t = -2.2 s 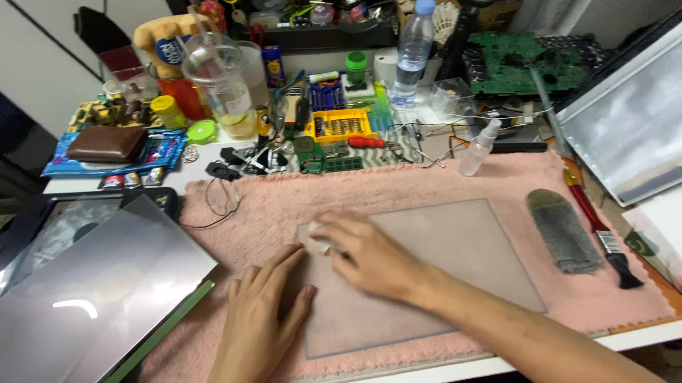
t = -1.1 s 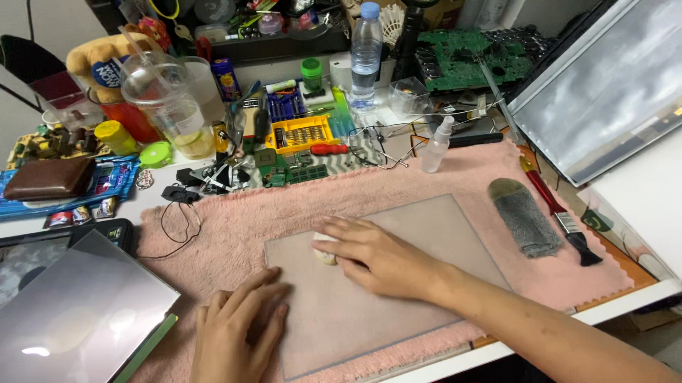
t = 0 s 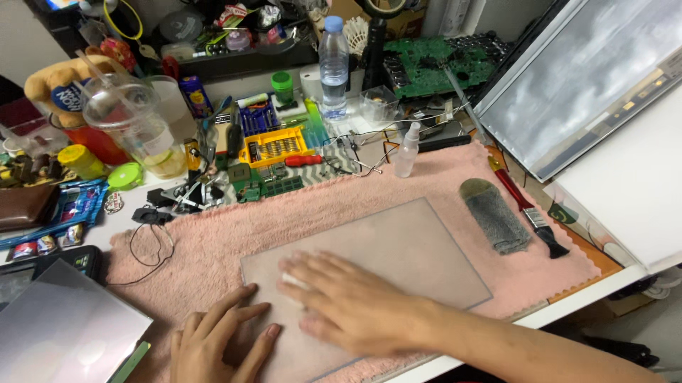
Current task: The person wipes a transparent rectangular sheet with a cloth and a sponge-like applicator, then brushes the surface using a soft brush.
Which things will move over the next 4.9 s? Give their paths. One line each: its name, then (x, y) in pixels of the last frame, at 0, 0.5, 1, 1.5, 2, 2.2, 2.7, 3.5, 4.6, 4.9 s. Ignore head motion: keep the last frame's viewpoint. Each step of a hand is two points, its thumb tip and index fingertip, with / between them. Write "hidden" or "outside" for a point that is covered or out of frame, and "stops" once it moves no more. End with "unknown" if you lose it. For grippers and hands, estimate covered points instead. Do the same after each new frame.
round white and yellow sponge pad: (299, 281) (303, 290) (313, 288) (313, 303) (323, 311) (365, 336) (377, 331) (349, 272) (339, 261) (366, 270)
left hand: (278, 332)/(267, 305) (277, 331)/(267, 308) (277, 331)/(266, 307) (278, 334)/(269, 310) (277, 328)/(273, 301) (277, 328)/(276, 303) (299, 319)/(280, 296) (298, 320)/(280, 287) stops
right hand: (303, 322)/(280, 282) (308, 329)/(284, 283) (318, 333)/(292, 283) (328, 366)/(294, 308) (336, 369)/(296, 324) (380, 378)/(333, 355) outside/(347, 333) (349, 344)/(325, 277) (341, 285)/(318, 253) (369, 292)/(343, 262)

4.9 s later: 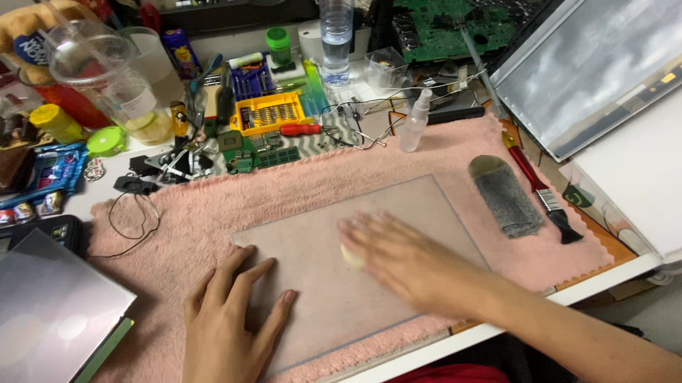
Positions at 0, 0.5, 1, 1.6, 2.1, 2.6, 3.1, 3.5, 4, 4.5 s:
round white and yellow sponge pad: (361, 248) (374, 226) (389, 229) (385, 222) (403, 243) (427, 243) (433, 237) (441, 217) (429, 191) (368, 221)
left hand: (291, 297)/(272, 264) (291, 296)/(270, 263) (291, 296)/(272, 263) (290, 297)/(270, 263) (288, 297)/(270, 264) (287, 296)/(266, 262) (289, 298)/(269, 264) (291, 298)/(272, 265) (298, 296)/(275, 262) (267, 296)/(255, 264)
right hand: (364, 272)/(337, 239) (375, 250)/(349, 221) (389, 250)/(362, 217) (383, 244)/(360, 209) (408, 271)/(381, 234) (429, 272)/(405, 234) (435, 264)/(414, 224) (438, 242)/(416, 205) (427, 215)/(412, 182) (357, 238)/(344, 202)

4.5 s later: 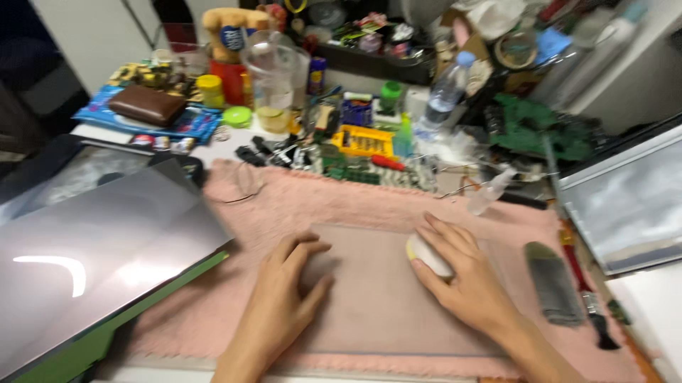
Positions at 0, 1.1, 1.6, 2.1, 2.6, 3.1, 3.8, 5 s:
round white and yellow sponge pad: (429, 253) (483, 253) (321, 277) (470, 275) (371, 287) (459, 307) (324, 339) (518, 225)
left hand: (329, 279)/(328, 249) (314, 280)/(301, 218) (311, 312)/(307, 220) (313, 319)/(309, 229) (302, 265)/(319, 247) (299, 273)/(320, 250) (324, 287)/(330, 270) (304, 281)/(299, 245)
right hand: (415, 264)/(413, 230) (474, 266)/(470, 232) (311, 289)/(311, 271) (460, 289)/(455, 277) (365, 311)/(361, 289) (449, 321)/(446, 304) (327, 374)/(311, 350) (509, 235)/(507, 217)

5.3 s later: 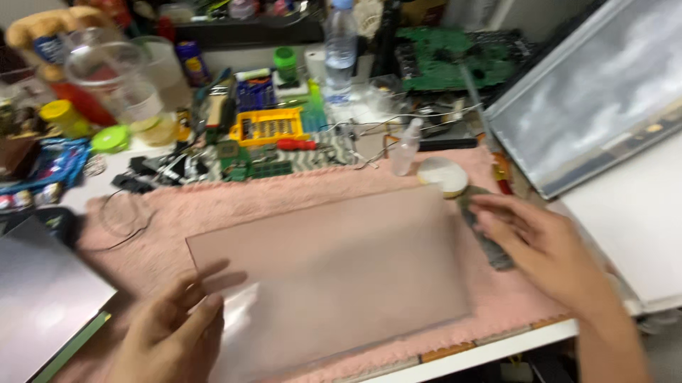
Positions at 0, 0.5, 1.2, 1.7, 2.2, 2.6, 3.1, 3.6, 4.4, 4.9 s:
transparent rectangular sheet: (332, 277) (367, 288) (347, 278) (324, 277) (309, 272) (320, 277) (327, 280) (340, 278) (393, 265) (402, 272)
left hand: (218, 296)/(229, 262) (212, 304)/(223, 262) (199, 308)/(205, 264) (197, 295)/(194, 271) (187, 295)/(178, 273) (190, 294)/(182, 274) (187, 296)/(180, 271) (193, 298)/(191, 272) (215, 303)/(224, 279) (224, 308)/(231, 285)
right hand: (485, 224)/(472, 202) (518, 262)/(501, 221) (495, 270)/(488, 240) (476, 260)/(457, 229) (466, 306)/(453, 236) (474, 329)/(462, 242) (480, 330)/(461, 243) (491, 324)/(469, 237) (543, 285)/(521, 264) unknown

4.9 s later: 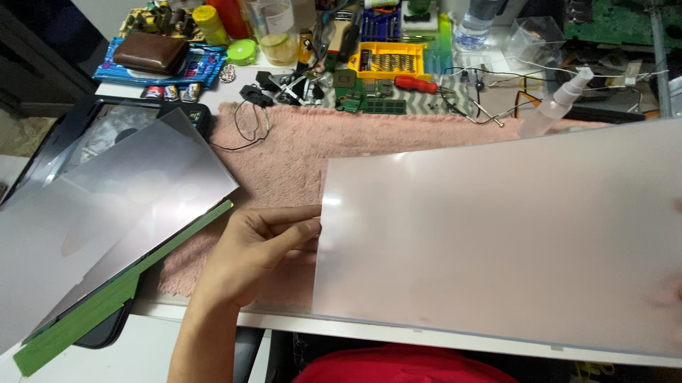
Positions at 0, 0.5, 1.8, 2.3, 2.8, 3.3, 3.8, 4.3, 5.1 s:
transparent rectangular sheet: (506, 240) (495, 228) (449, 226) stops
small clear spray bottle: (554, 105) (554, 105) (565, 98) (418, 170) (414, 207) (472, 271) (511, 219) (601, 251) (540, 120)
left hand: (322, 226)/(327, 209) (322, 234)/(328, 208) (344, 258)/(348, 211) (288, 187)/(297, 187) (265, 183)/(274, 184) (267, 186)/(274, 186) (268, 181)/(276, 183) (288, 192)/(295, 194) (317, 239)/(332, 232)

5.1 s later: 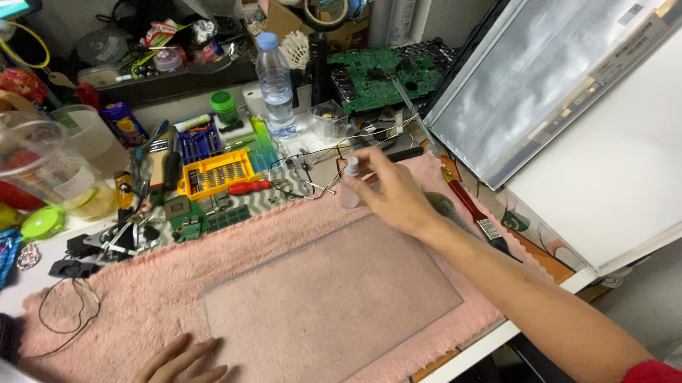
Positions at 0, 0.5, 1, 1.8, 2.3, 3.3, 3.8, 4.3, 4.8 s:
red and gold handled brush: (478, 216) (473, 212) (501, 191) (204, 248) (212, 269) (352, 349) (513, 244) (314, 309) (295, 319)
right hand: (348, 182)/(351, 163) (458, 197)/(458, 180) (482, 192)/(486, 203) (193, 264)/(200, 265) (198, 290)/(215, 300) (322, 375)/(324, 370) (485, 255)/(478, 262) (283, 350)/(287, 350) (277, 355)/(286, 357)

